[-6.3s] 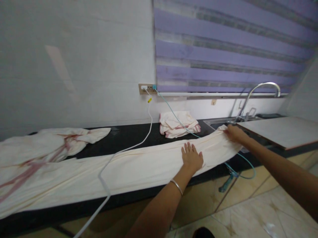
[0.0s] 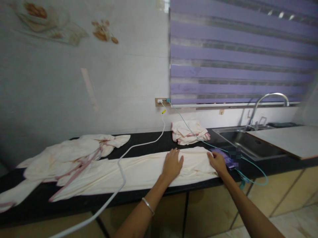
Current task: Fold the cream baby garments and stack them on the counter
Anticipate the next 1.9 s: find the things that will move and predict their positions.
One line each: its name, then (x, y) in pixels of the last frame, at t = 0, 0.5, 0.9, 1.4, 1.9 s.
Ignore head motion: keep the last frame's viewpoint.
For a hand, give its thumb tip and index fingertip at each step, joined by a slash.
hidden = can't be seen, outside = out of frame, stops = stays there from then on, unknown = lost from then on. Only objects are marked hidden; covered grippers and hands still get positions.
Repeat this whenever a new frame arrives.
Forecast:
left hand: (182, 156)/(179, 150) (176, 161)/(174, 154) (175, 163)/(174, 156) (176, 163)/(173, 161) (179, 165)/(170, 156)

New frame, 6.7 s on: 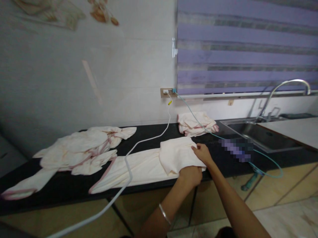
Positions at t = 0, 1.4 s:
left hand: (203, 170)/(200, 167) (161, 157)/(159, 148)

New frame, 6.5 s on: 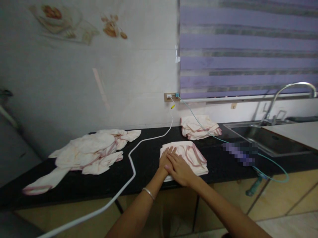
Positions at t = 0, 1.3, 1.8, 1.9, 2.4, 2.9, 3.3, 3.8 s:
cream baby pants with pink trim: (184, 159) (179, 160) (181, 161) (180, 160) (176, 157) stops
right hand: (167, 166)/(166, 156) (191, 151)/(197, 151) (190, 152)/(191, 149) (189, 150)/(189, 145) (186, 148)/(183, 145) (187, 146)/(185, 143) stops

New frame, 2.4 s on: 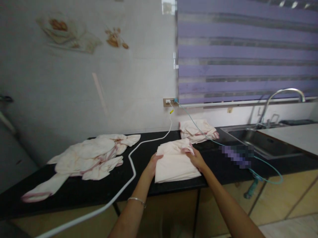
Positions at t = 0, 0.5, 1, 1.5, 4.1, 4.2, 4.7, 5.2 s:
cream baby pants with pink trim: (176, 161) (176, 164) (176, 164) (175, 164) (194, 124) stops
right hand: (186, 153)/(183, 149) (187, 150)/(185, 147) (188, 151)/(185, 147) (189, 150)/(185, 147) (200, 116)/(201, 111) (197, 117)/(196, 113) (193, 125)/(196, 121) (194, 128)/(196, 123)

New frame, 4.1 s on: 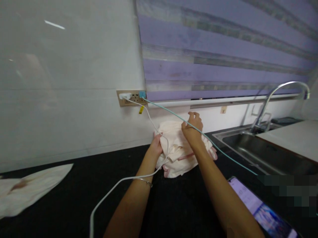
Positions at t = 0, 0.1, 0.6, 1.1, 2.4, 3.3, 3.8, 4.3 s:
right hand: (186, 123)/(188, 115) (182, 125)/(180, 118) (176, 137)/(181, 130) (178, 142)/(180, 132) (158, 155)/(160, 153) (118, 212)/(120, 217) (119, 209)/(123, 215) (119, 211)/(123, 216)

